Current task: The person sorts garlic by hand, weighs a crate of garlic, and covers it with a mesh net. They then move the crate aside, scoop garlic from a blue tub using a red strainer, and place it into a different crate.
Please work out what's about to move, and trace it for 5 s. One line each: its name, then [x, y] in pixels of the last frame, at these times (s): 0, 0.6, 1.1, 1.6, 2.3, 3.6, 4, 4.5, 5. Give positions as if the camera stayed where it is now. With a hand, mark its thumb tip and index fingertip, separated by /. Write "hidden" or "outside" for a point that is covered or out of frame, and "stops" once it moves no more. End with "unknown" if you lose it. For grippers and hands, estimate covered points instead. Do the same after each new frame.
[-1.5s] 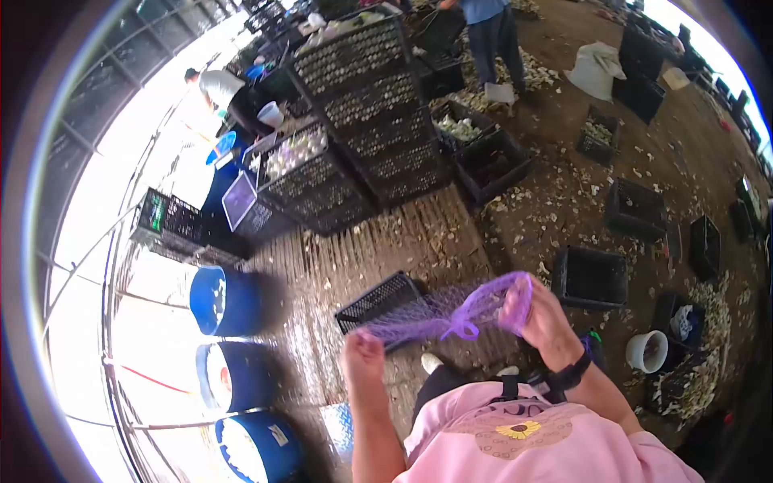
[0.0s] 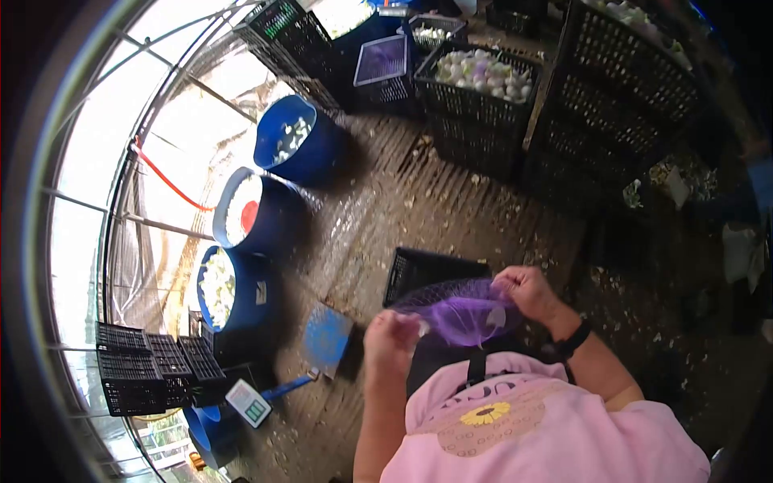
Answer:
purple mesh net: [459, 314] [447, 305] [468, 296] [463, 294] [438, 311] hidden [404, 290] [436, 295] [445, 269]
left hand: [391, 312]/[394, 315] [373, 351]/[373, 328] [353, 309]/[353, 300] [369, 307]/[370, 295] [331, 324]/[327, 315] unknown
right hand: [498, 281]/[496, 287] [517, 245]/[510, 252] [541, 297]/[542, 283] [520, 265]/[515, 280] [545, 258]/[544, 259] unknown

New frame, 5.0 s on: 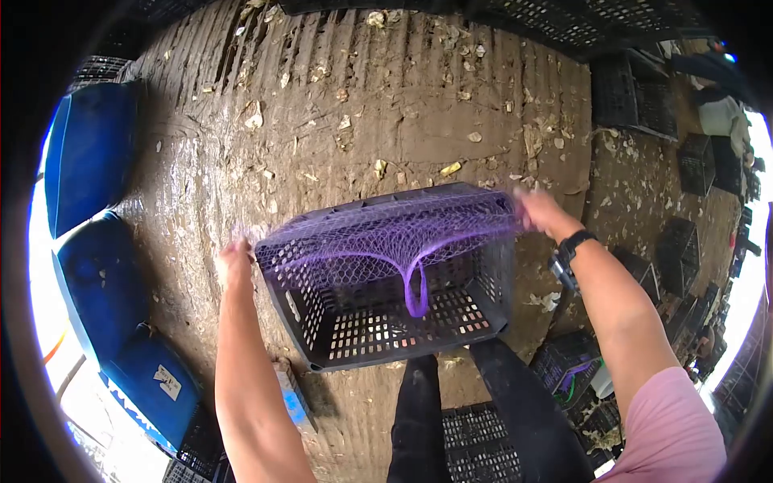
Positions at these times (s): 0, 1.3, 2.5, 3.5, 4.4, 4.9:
purple mesh net: [399, 239] [395, 273] [394, 282] [407, 282] [424, 264] [383, 302]
black plastic crate: [389, 280] [389, 280] [405, 283] [398, 280] [416, 268] [352, 308]
left hand: [241, 241]/[248, 254] [322, 325]/[318, 319] [291, 319]/[278, 322] [290, 297]/[292, 299] [294, 296]/[296, 296] [221, 436]/[229, 425]
right hand: [518, 189]/[520, 215] [509, 313]/[507, 314] [520, 325]/[517, 329] [507, 207]/[508, 215] [494, 253]/[494, 251] [371, 304]/[358, 289]

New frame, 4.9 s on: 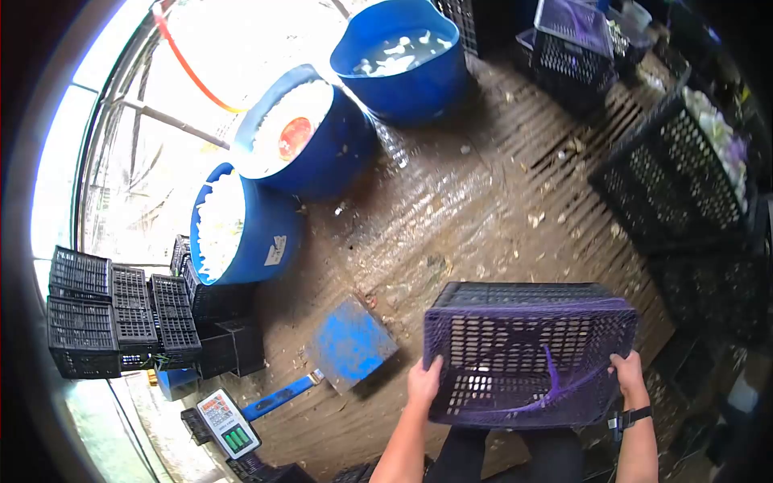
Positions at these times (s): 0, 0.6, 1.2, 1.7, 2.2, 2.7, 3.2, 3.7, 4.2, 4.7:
purple mesh net: [529, 365] [437, 212] [421, 191] stops
black plastic crate: [529, 356] [437, 209] [420, 193] stops
red strainer: [295, 138] [295, 138] [295, 138] [295, 138] [295, 137] [243, 132] [285, 120] [300, 109] [282, 124] [380, 173]
scoopful of garlic bulbs: hidden hidden hidden hidden hidden hidden [303, 125] [311, 121] [284, 130] [415, 199]
left hand: [439, 356]/[437, 354] [345, 204]/[339, 209] [322, 215]/[324, 219] [277, 160]/[274, 165] [293, 153]/[292, 156] [243, 146]/[237, 148] [289, 129]/[291, 132] [294, 121]/[300, 124] [269, 140]/[274, 149] [352, 194]/[352, 194]
right hand: [612, 355]/[610, 352] [503, 135]/[503, 126] [407, 158]/[409, 162] [323, 94]/[332, 81] [336, 92]/[341, 91] [339, 94]/[344, 90] [336, 93]/[339, 90] [339, 95]/[342, 93] [336, 117]/[350, 112] [361, 269]/[372, 266]

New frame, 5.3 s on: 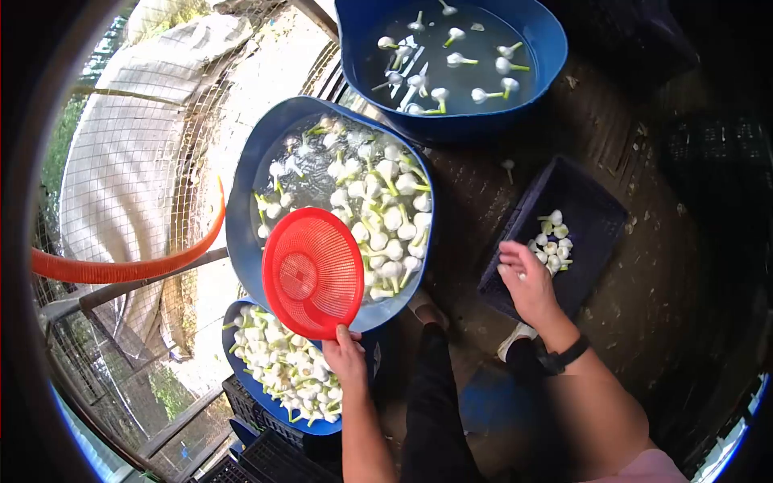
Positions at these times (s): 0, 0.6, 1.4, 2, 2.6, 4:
red strainer: [313, 273] [356, 217] [335, 191] [386, 301] [502, 269] [483, 286]
scoopful of garlic bulbs: hidden [371, 217] [337, 188] [395, 297] [581, 241] hidden
left hand: [340, 324]/[347, 326] [363, 243]/[369, 251] [342, 228]/[355, 231] [397, 366]/[405, 365] [508, 330]/[507, 331] [480, 334]/[484, 335]
right hand: [503, 269]/[506, 247] [410, 154]/[413, 142] [408, 153]/[410, 141] [583, 338]/[587, 323] [576, 361]/[576, 351] [474, 173]/[457, 162]

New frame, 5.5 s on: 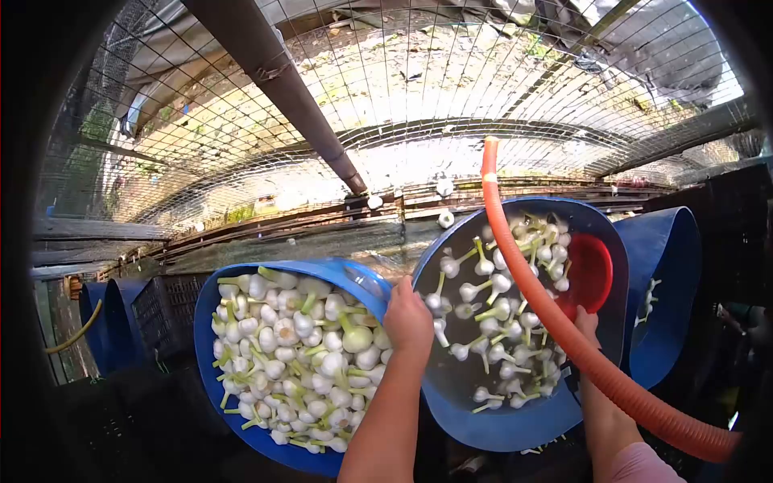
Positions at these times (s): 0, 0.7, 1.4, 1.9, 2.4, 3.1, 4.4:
red strainer: [582, 278] [452, 303] [559, 401] outside [598, 467] [558, 304] [587, 413]
scoopful of garlic bulbs: hidden [446, 305] [548, 384] outside [556, 440] hidden hidden
left hand: [416, 294]/[409, 278] [423, 285]/[408, 277] [425, 292]/[399, 281] [420, 333]/[389, 319] [428, 338]/[405, 322] [439, 348]/[417, 331] [421, 332]/[392, 313]
right hand: [577, 305]/[580, 302] [484, 323]/[480, 324] [562, 439]/[555, 431] outside outside [568, 330]/[590, 311] [590, 448]/[584, 439]

